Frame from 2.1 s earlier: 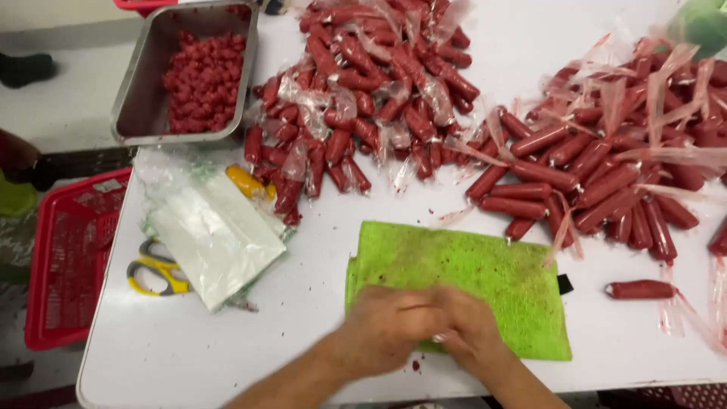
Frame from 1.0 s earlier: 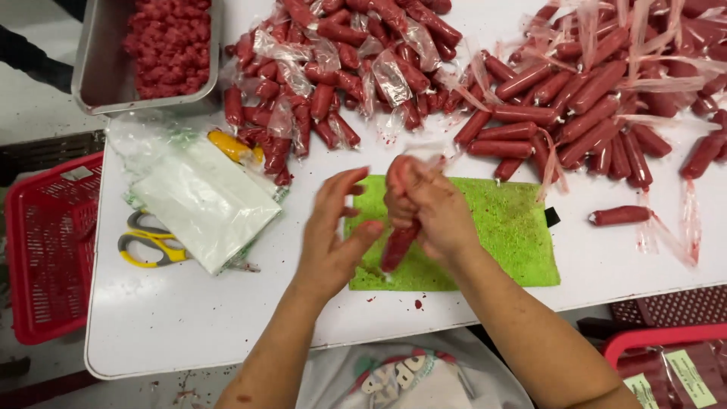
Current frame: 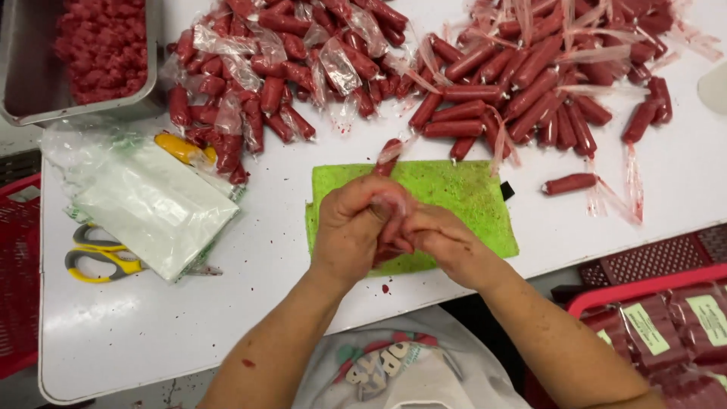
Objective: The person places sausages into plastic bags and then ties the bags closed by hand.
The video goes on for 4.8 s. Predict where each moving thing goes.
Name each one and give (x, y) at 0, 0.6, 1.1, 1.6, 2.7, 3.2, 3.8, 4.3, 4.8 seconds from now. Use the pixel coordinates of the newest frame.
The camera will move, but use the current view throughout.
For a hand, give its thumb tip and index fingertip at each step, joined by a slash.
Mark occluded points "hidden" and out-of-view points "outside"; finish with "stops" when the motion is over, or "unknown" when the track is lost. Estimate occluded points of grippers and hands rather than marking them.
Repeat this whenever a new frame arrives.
red sausage in clear plastic sleeve: (390, 236) (391, 266) (394, 217) (406, 243) hidden hidden hidden hidden hidden
red sausage in clear plastic sleeve: (386, 161) (386, 161) (386, 161) (386, 161) (386, 161) (364, 205) (383, 271) (377, 314) (385, 250)
left hand: (383, 191)/(400, 202) (373, 330)/(376, 347) (421, 255)/(421, 279) (427, 291)/(407, 252) (327, 122)/(310, 67) (351, 164)/(372, 183) (371, 325)/(383, 337) (388, 285)/(392, 284) (383, 231)/(378, 236)
right hand: (413, 232)/(409, 248) (399, 317)/(380, 313) (419, 234)/(417, 238) (419, 256)/(408, 258) (461, 105)/(462, 36) (357, 199)/(361, 222) (373, 316)/(373, 316) (405, 282)/(401, 282) (400, 242)/(395, 247)

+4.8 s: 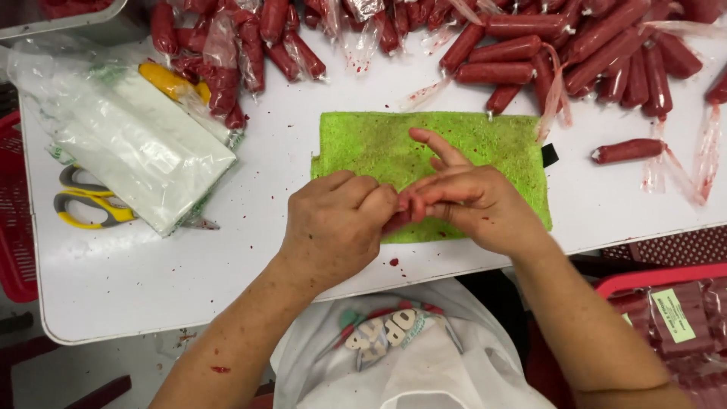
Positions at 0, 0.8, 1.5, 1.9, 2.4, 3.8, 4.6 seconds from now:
red sausage in clear plastic sleeve: (398, 216) (423, 184) hidden hidden hidden hidden hidden
red sausage in clear plastic sleeve: hidden hidden (339, 109) (391, 205) (412, 220) (384, 194) (426, 199)
left hand: (398, 197)/(391, 202) (430, 169)/(439, 172) (349, 78)/(353, 77) (388, 214)/(418, 173) (412, 193)/(431, 215) (396, 234)/(390, 240) (428, 192)/(440, 192)
right hand: (417, 211)/(411, 216) (424, 175)/(414, 172) (398, 133)/(397, 79) (387, 196)/(379, 189) (424, 208)/(395, 217) (403, 222)/(400, 222) (414, 194)/(426, 158)

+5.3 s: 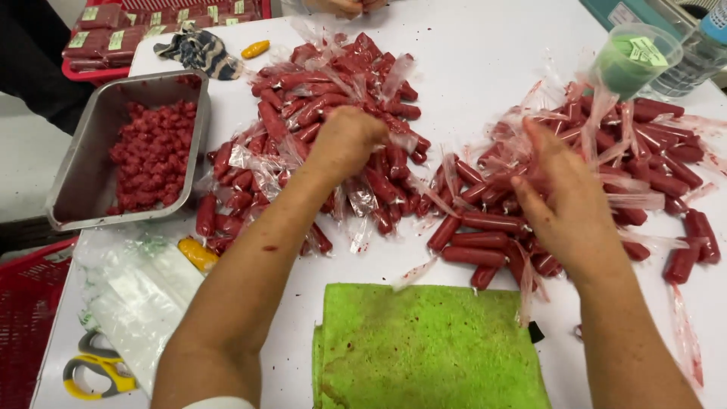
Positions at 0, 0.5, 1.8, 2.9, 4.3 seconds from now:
red sausage in clear plastic sleeve: hidden (405, 331) (371, 390) (410, 407) hidden
left hand: (386, 132)/(385, 149) (433, 284)/(447, 277) outside (397, 372)/(411, 372) outside
right hand: (511, 185)/(526, 122) (417, 281)/(402, 281) (394, 402)/(392, 399) (401, 390)/(393, 387) outside

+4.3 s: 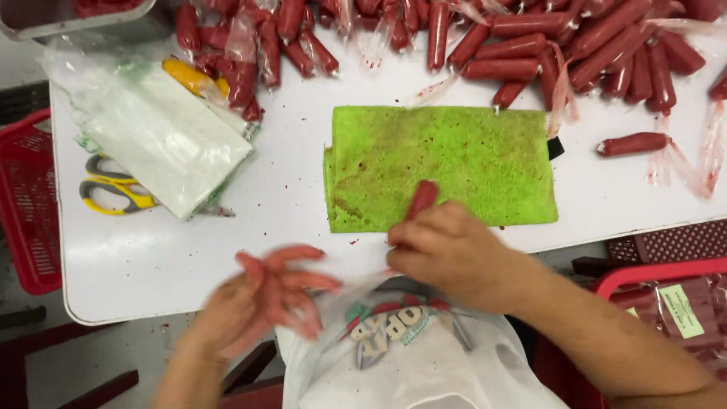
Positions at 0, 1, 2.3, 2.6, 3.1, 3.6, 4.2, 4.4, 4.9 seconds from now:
red sausage in clear plastic sleeve: (419, 208) (400, 164) (547, 78) stops
red sausage in clear plastic sleeve: hidden hidden hidden hidden (427, 98) (409, 193) (401, 241) (401, 296) (395, 172)
left hand: (288, 271)/(334, 269) (399, 202)/(404, 200) (393, 38)/(407, 37) (402, 9)/outside (424, 29)/outside (386, 151)/(414, 162) (379, 294)/(381, 314) (381, 342)/(387, 343) (422, 205)/(427, 217)
right hand: (410, 259)/(398, 263) (420, 195)/(417, 199) (554, 21)/outside (454, 47)/(444, 18) (424, 68)/(414, 81) (420, 196)/(390, 198) (391, 291)/(376, 282) (416, 341)/(408, 349) (423, 184)/(421, 185)

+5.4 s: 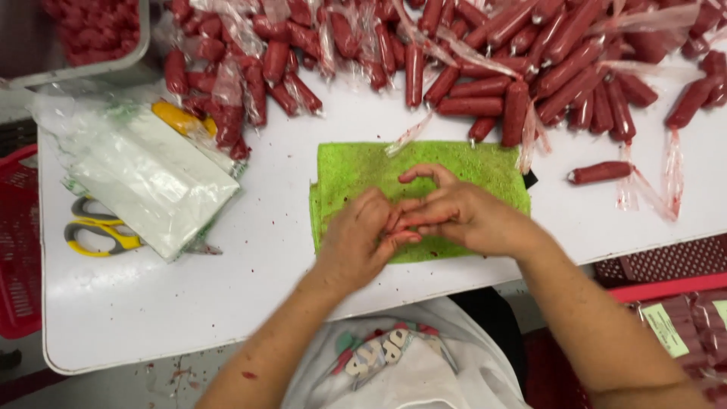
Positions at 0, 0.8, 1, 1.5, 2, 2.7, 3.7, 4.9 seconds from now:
red sausage in clear plastic sleeve: (400, 218) (494, 87) (522, 36) hidden hidden hidden hidden hidden
red sausage in clear plastic sleeve: hidden hidden hidden (410, 229) (417, 228) (375, 313) (407, 228) hidden
left hand: (415, 240)/(390, 232) (348, 45)/(338, 37) (363, 40)/(342, 28) (403, 134)/(411, 153) (318, 296)/(351, 267) (393, 281)/(398, 287) (418, 265)/(394, 233) (330, 62)/(328, 65)
right hand: (414, 234)/(393, 229) (481, 110)/(480, 92) (498, 95)/(511, 52) (412, 188)/(405, 183) (399, 283)/(393, 281) (404, 276)/(398, 272) (397, 231)/(399, 219) (443, 110)/(440, 67)

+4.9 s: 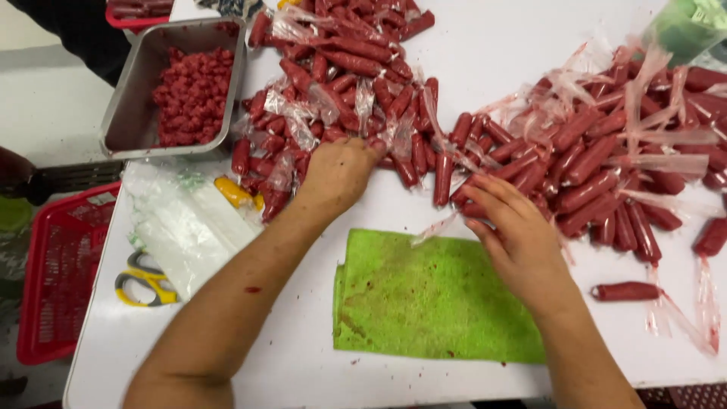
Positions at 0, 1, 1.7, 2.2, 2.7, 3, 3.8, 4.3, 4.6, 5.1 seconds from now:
red sausage in clear plastic sleeve: hidden (460, 245) (443, 335) outside (412, 320) (433, 342) (453, 325) (454, 341) hidden hidden
red sausage in clear plastic sleeve: hidden (408, 228) (408, 228) (408, 228) (408, 228) (408, 228) (408, 228) (408, 228) (408, 228) (363, 277)
left hand: (371, 165)/(369, 167) (417, 254)/(394, 205) (368, 394)/(408, 362) outside (442, 346)/(441, 373) (436, 327)/(422, 345) (449, 325)/(450, 312) (425, 265)/(427, 268) (339, 225)/(332, 174) (337, 275)/(338, 246)
right hand: (465, 223)/(464, 189) (504, 199)/(475, 202) (437, 348)/(427, 348) outside (444, 325)/(441, 328) (444, 355)/(436, 360) (444, 327)/(463, 311) (457, 305)/(443, 324) (531, 155)/(537, 91) (355, 278)/(357, 288)

